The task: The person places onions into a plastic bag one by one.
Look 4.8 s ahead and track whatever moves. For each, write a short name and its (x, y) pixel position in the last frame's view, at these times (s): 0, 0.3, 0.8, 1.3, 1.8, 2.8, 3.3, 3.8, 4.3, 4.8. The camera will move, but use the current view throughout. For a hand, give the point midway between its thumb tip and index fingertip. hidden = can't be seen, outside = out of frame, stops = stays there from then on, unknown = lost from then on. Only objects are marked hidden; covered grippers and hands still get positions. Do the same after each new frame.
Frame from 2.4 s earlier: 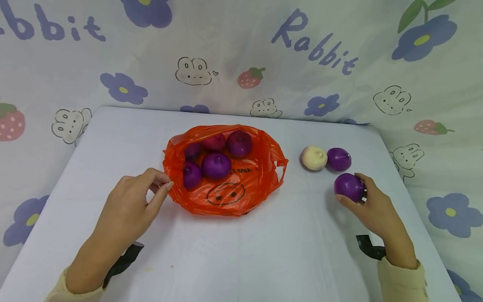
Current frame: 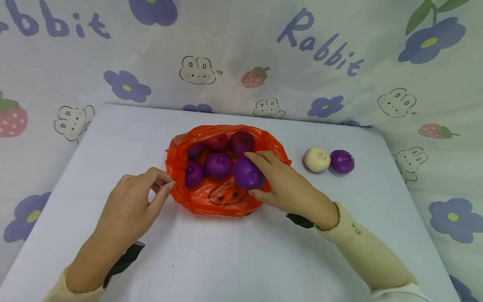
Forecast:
right hand: (241, 174) (243, 166) (242, 166) (241, 168) (240, 169) (240, 169) (250, 174) (285, 171) (311, 163) (312, 159)

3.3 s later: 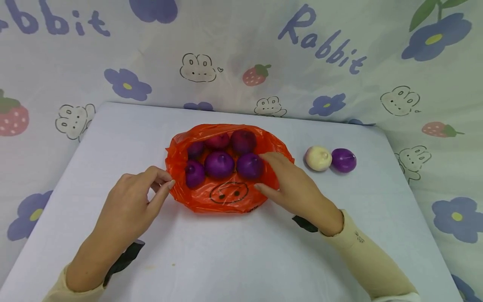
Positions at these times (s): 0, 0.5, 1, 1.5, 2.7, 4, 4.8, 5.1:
right hand: (250, 173) (286, 170) (313, 162) (313, 157) (310, 156) (308, 157) (308, 162) (306, 165)

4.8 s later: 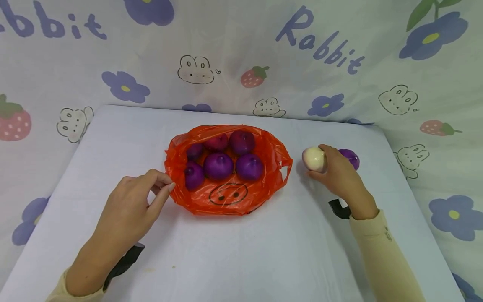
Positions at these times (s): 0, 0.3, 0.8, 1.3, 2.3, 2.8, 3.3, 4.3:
white onion: (314, 159) (313, 161) (302, 166) (277, 171) (229, 188) (214, 196) (206, 200) (203, 201)
right hand: (308, 162) (305, 164) (292, 169) (267, 175) (218, 192) (203, 199) (194, 202) (200, 203)

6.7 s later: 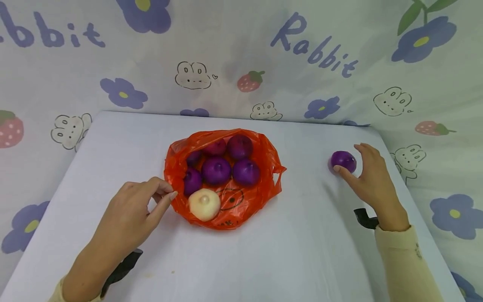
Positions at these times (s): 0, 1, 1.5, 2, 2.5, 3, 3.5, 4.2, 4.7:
purple onion: (343, 162) (343, 162) (343, 162) (342, 164) (341, 162) (332, 159) (316, 165) (278, 177) (253, 184)
right hand: (341, 158) (338, 160) (340, 162) (339, 163) (337, 162) (328, 161) (309, 168) (272, 180) (246, 187)

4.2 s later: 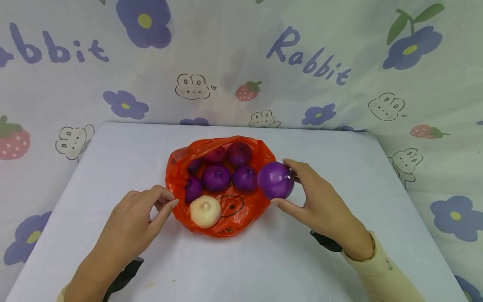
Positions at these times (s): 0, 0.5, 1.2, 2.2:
purple onion: (275, 181) (252, 188) (238, 204) (235, 207)
right hand: (270, 184) (246, 192) (230, 206) (228, 210)

